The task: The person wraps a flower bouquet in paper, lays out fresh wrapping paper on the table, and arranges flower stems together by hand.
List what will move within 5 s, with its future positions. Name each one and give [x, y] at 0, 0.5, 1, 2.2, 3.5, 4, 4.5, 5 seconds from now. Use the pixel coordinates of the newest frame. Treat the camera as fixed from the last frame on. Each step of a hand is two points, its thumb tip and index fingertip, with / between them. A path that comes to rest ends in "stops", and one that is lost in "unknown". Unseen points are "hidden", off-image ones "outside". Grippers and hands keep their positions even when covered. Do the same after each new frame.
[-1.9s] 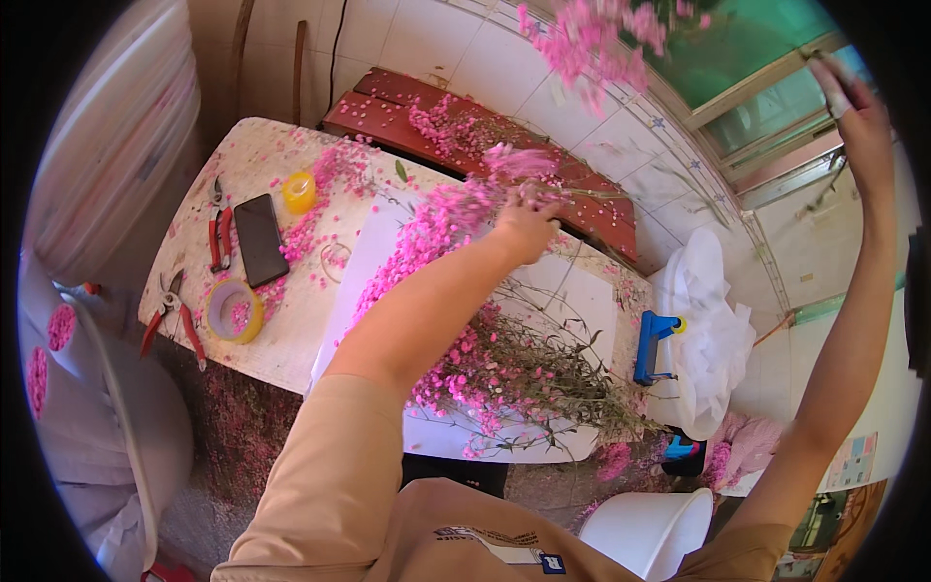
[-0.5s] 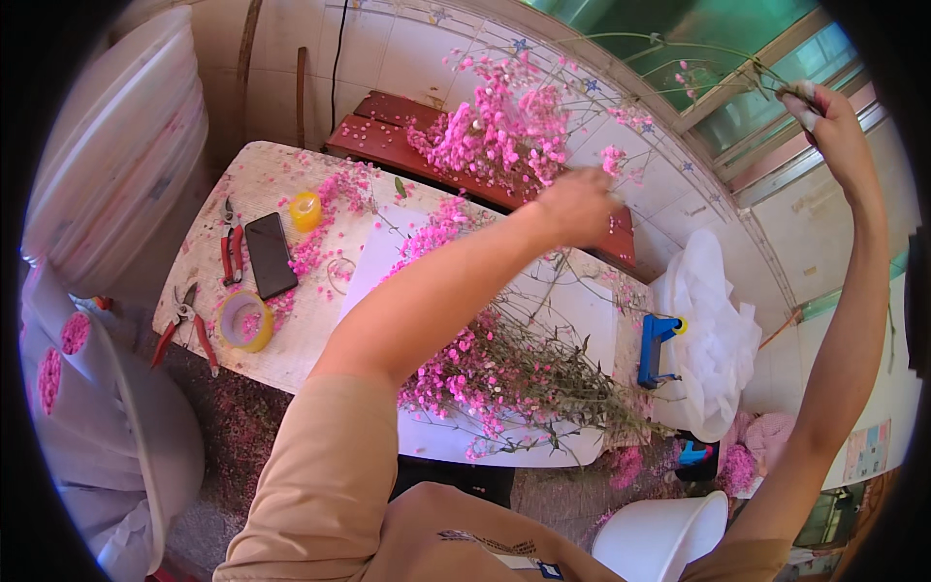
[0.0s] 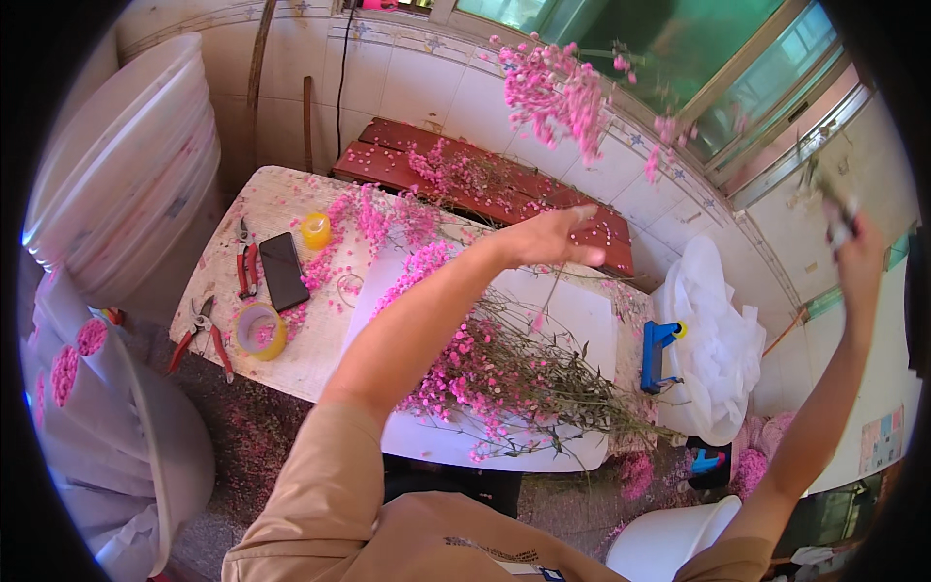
pink baby's breath stem: [570, 99] [539, 248] [548, 280] hidden hidden hidden hidden hidden
pink baby's breath stem: [410, 223] [410, 223] [410, 223] [410, 223] [476, 269] [471, 307] hidden hidden
left hand: [589, 254]/[590, 218] [546, 262]/[547, 235] [551, 327]/[549, 273] [492, 339]/[478, 292] [480, 282]/[471, 245] [526, 364]/[538, 312] [505, 358]/[497, 316] [496, 363]/[490, 322]
right hand: [830, 217]/[824, 196] [646, 393]/[646, 366] [561, 347]/[584, 293] [517, 262]/[520, 214] [605, 365]/[602, 346] [546, 373]/[547, 360] [574, 311]/[563, 284] [437, 205]/[438, 208]

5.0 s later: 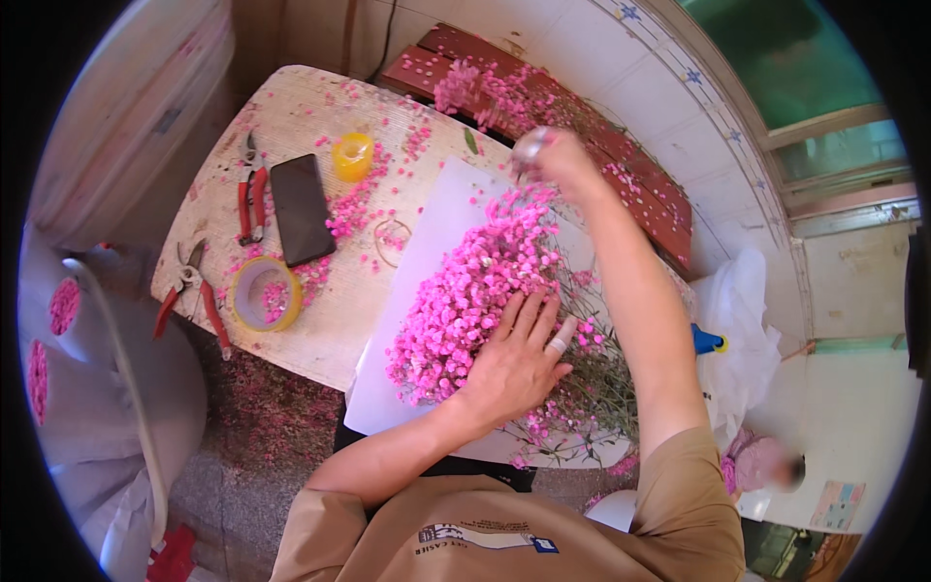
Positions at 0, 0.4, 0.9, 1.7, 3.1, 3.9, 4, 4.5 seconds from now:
small pink baby's breath sprig: [487, 99] [721, 125] hidden [581, 262] hidden hidden hidden hidden
long leafy pink flower stem: [535, 105] [535, 105] [535, 105] [535, 105] [737, 74] [630, 330] [644, 373] [620, 344]
left hand: [569, 366]/[574, 319] [577, 355]/[587, 310] [615, 352]/[619, 300] [597, 390]/[621, 350] [595, 342]/[599, 297] [597, 362]/[616, 280] [635, 367]/[649, 301] [618, 344]/[634, 255]

